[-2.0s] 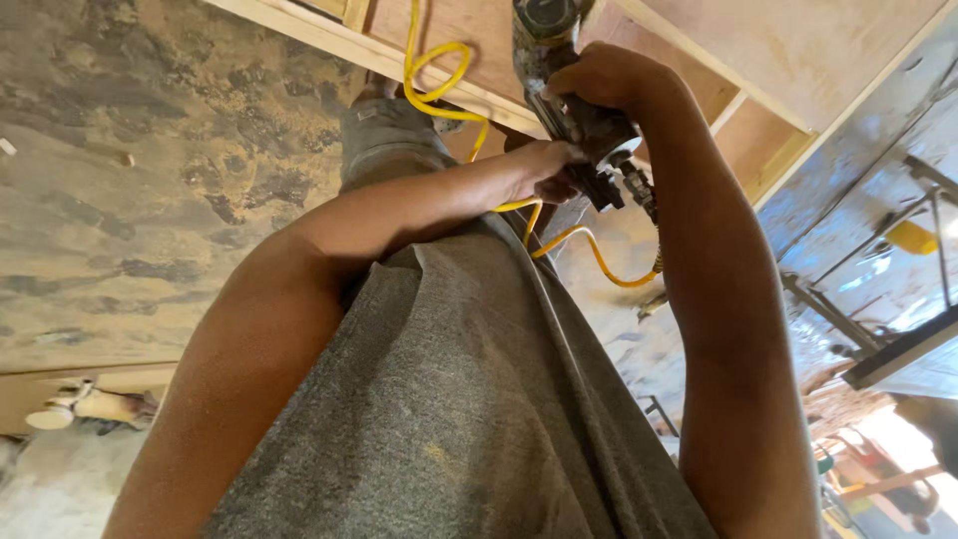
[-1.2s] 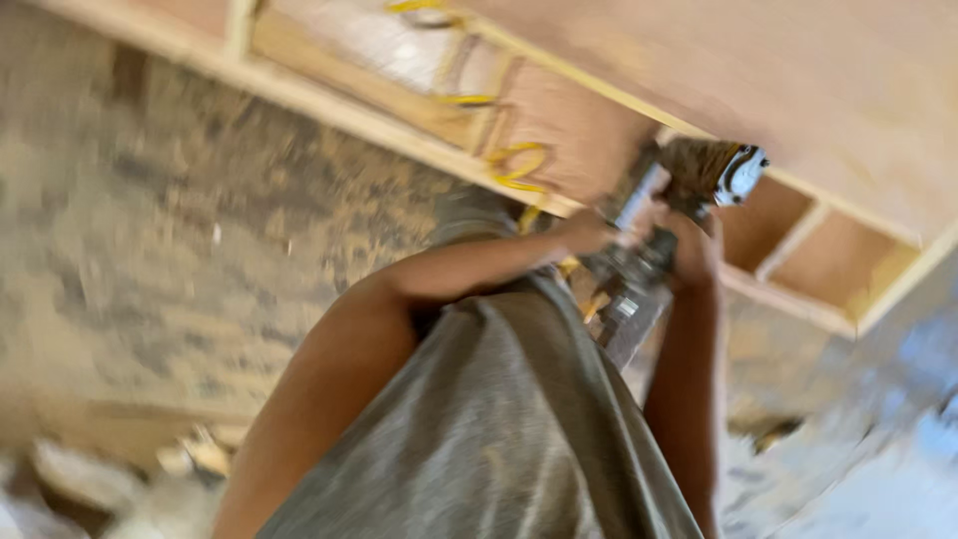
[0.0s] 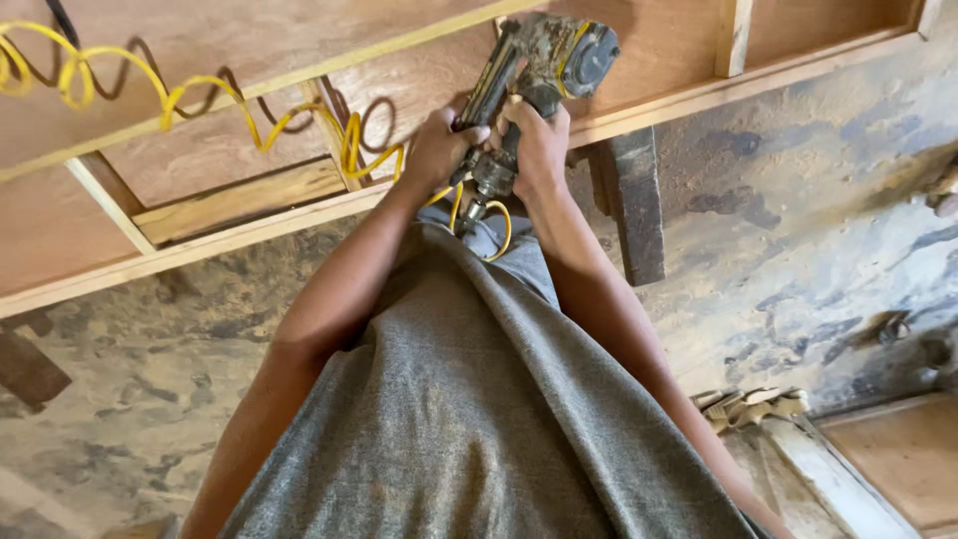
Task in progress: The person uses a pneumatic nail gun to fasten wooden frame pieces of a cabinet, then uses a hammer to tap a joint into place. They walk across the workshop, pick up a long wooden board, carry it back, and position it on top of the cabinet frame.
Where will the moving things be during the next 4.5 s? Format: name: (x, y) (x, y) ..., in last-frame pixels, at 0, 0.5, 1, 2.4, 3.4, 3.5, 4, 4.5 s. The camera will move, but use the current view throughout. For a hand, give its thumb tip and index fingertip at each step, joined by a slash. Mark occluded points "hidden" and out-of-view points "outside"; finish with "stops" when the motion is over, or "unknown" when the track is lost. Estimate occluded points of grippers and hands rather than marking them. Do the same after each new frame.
pneumatic nail gun: (524, 87) (521, 86) (520, 96) (549, 83) (474, 83) (473, 87) (772, 44) (774, 7)
yellow coiled air hose: (269, 132) (266, 137) (261, 146) (242, 116) (250, 130) (247, 131) (362, 100) (442, 77)
left hand: (483, 135)/(485, 98) (477, 112)/(477, 95) (477, 114)/(480, 113) (483, 123)/(470, 103) (419, 75)/(436, 78) (405, 69)/(429, 68) (600, 104)/(588, 92) outside/(718, 12)
right hand: (511, 105)/(512, 106) (505, 108)/(504, 107) (507, 112)/(506, 115) (559, 106)/(553, 94) (480, 126)/(483, 99) (484, 137)/(482, 88) (758, 67)/(758, 63) (762, 35)/(766, 28)

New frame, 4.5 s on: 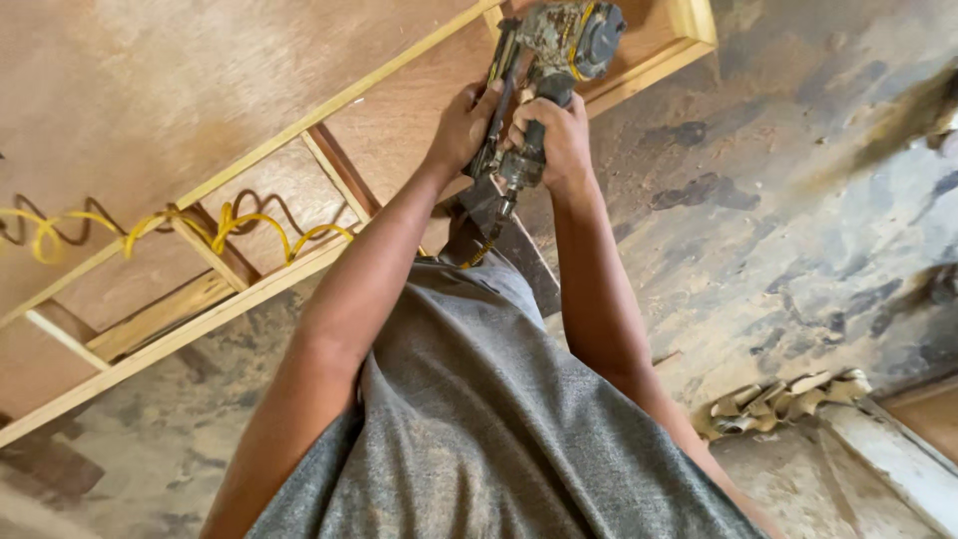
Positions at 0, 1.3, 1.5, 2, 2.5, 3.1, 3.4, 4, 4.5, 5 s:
pneumatic nail gun: (539, 78) (534, 82) (558, 64) (558, 52) (513, 115) (491, 84) (475, 107) (580, 123) (578, 116) (572, 107)
yellow coiled air hose: (225, 228) (219, 216) (221, 214) (243, 206) (227, 218) (244, 177) (242, 187) (391, 240) stops
left hand: (503, 74)/(509, 85) (494, 98)/(485, 88) (513, 97)/(504, 98) (515, 88)/(500, 102) (466, 114)/(476, 141) (410, 92)/(434, 101) (372, 100)/(434, 116) (520, 261)/(512, 249) (520, 256)/(514, 244) (516, 249)/(510, 239)
right hand: (527, 108)/(529, 101) (527, 103)/(527, 96) (570, 78)/(546, 65) (571, 60)/(542, 52) (498, 152)/(501, 140) (499, 123)/(499, 96) (490, 145)/(493, 115) (575, 139)/(578, 136) (568, 122)/(563, 112) (565, 120)/(561, 111)

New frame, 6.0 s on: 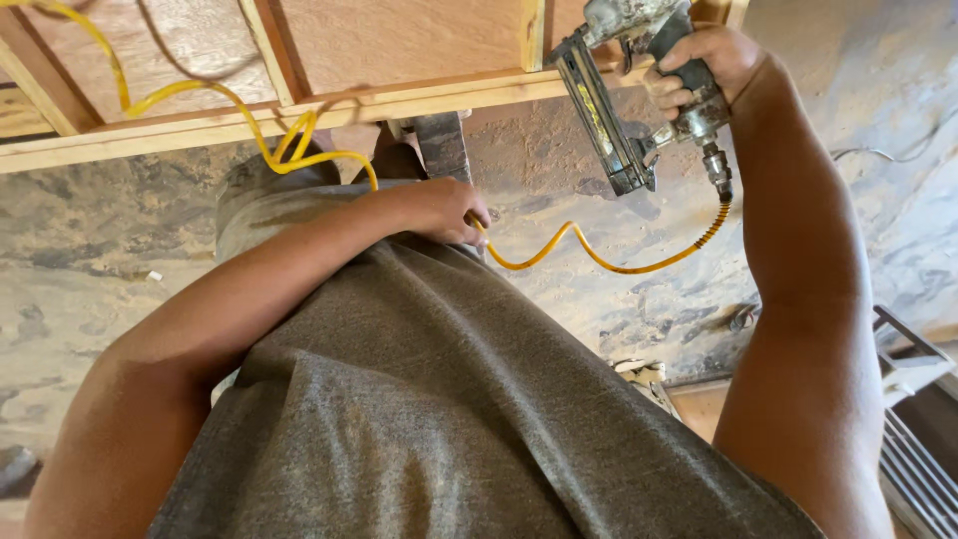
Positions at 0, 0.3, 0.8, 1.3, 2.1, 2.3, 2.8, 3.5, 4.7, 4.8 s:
pneumatic nail gun: (644, 72) (638, 54) (645, 46) outside outside outside outside outside outside outside
yellow coiled air hose: (359, 160) (363, 146) (379, 134) (427, 104) (457, 95) (451, 132) (424, 112) outside outside outside
left hand: (482, 246)/(485, 223) (485, 231)/(486, 214) (503, 226)/(500, 209) (552, 204)/(553, 184) (586, 190)/(587, 173) (577, 214)/(577, 194) (503, 174)/(502, 130) (189, 245)/(173, 232) outside outside
right hand: (671, 65)/(649, 76) (663, 54)/(635, 60) (656, 68)/(629, 64) (623, 20)/(650, 25) outside (667, 20)/(682, 12) outside outside outside outside

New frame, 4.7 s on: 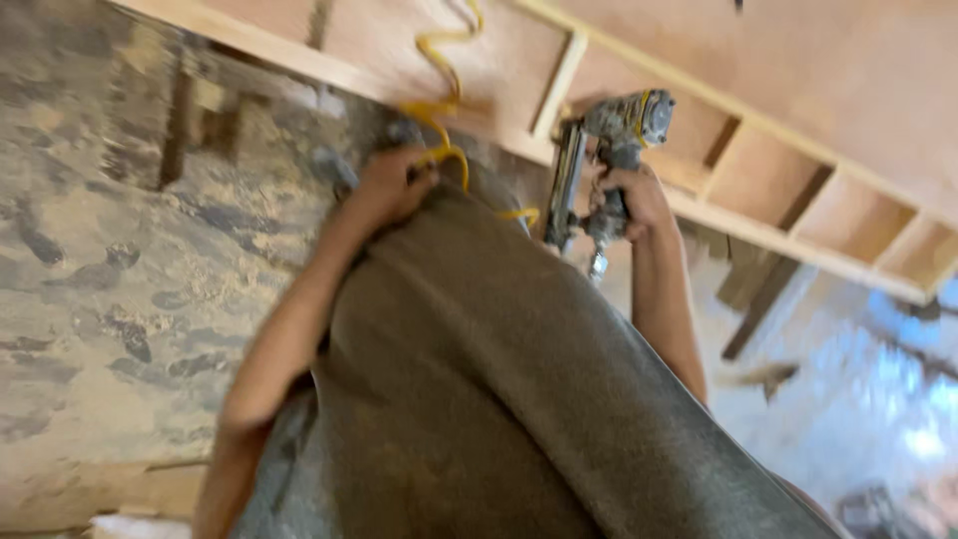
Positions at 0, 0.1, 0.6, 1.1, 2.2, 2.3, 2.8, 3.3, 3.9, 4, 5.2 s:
pneumatic nail gun: (606, 157) (605, 174) (593, 185) (464, 14) outside outside outside outside hidden hidden outside
yellow coiled air hose: (437, 120) (439, 119) (425, 100) outside outside outside hidden hidden hidden hidden outside
left hand: (435, 178)/(432, 154) (434, 171)/(430, 152) (420, 180)/(421, 163) (397, 221)/(386, 213) outside outside outside unknown
right hand: (602, 174)/(600, 164) (602, 179)/(600, 176) (587, 188)/(582, 189) (435, 6)/(432, 26) outside outside outside outside unknown

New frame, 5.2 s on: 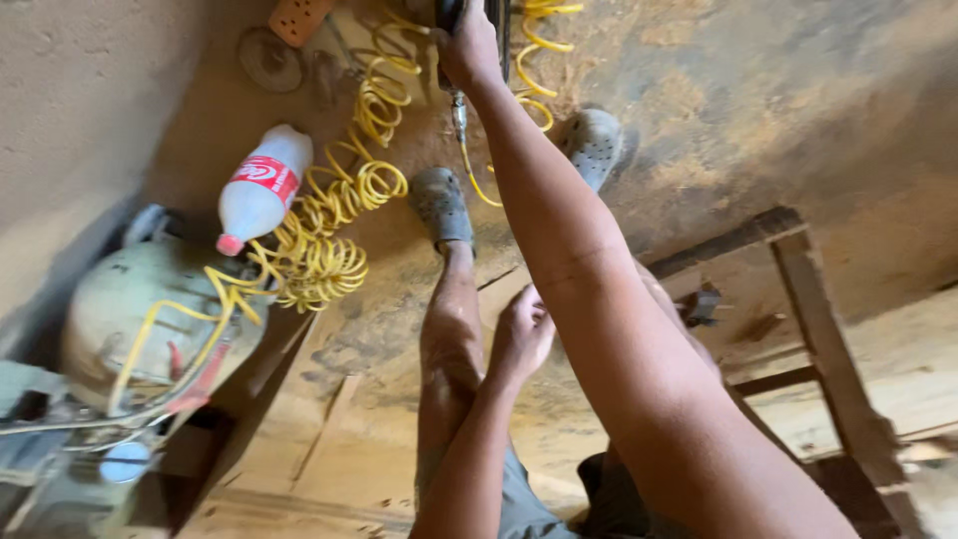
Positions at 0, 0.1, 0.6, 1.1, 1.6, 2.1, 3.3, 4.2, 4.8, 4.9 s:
pneumatic nail gun: (464, 27) (458, 23) outside stops
yellow coiled air hose: (352, 192) (349, 189) (728, 261) stops
left hand: (567, 286)/(560, 264) (565, 285)/(557, 263) (601, 400)/(600, 360) (627, 477)/(625, 427) (668, 489)/(663, 447) (814, 478)/(815, 433) unknown
right hand: (416, 1)/outside (419, 12)/outside (662, 312)/(694, 271) outside outside/(635, 529) outside outside unknown

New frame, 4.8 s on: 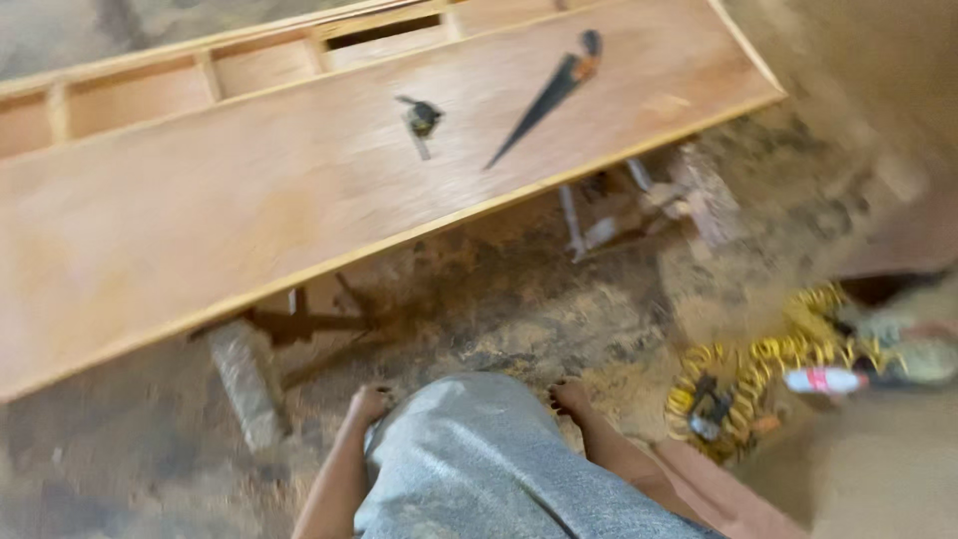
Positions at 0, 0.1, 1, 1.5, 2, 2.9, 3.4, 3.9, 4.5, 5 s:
left hand: (403, 384)/(399, 378) (443, 385)/(441, 380) (436, 379)/(437, 371) (373, 407)/(374, 398) outside outside outside outside outside outside
right hand: (539, 378)/(541, 379) (560, 386)/(561, 386) (563, 413)/(561, 424) (509, 401)/(512, 406) (274, 348)/(273, 346) outside outside outside outside outside

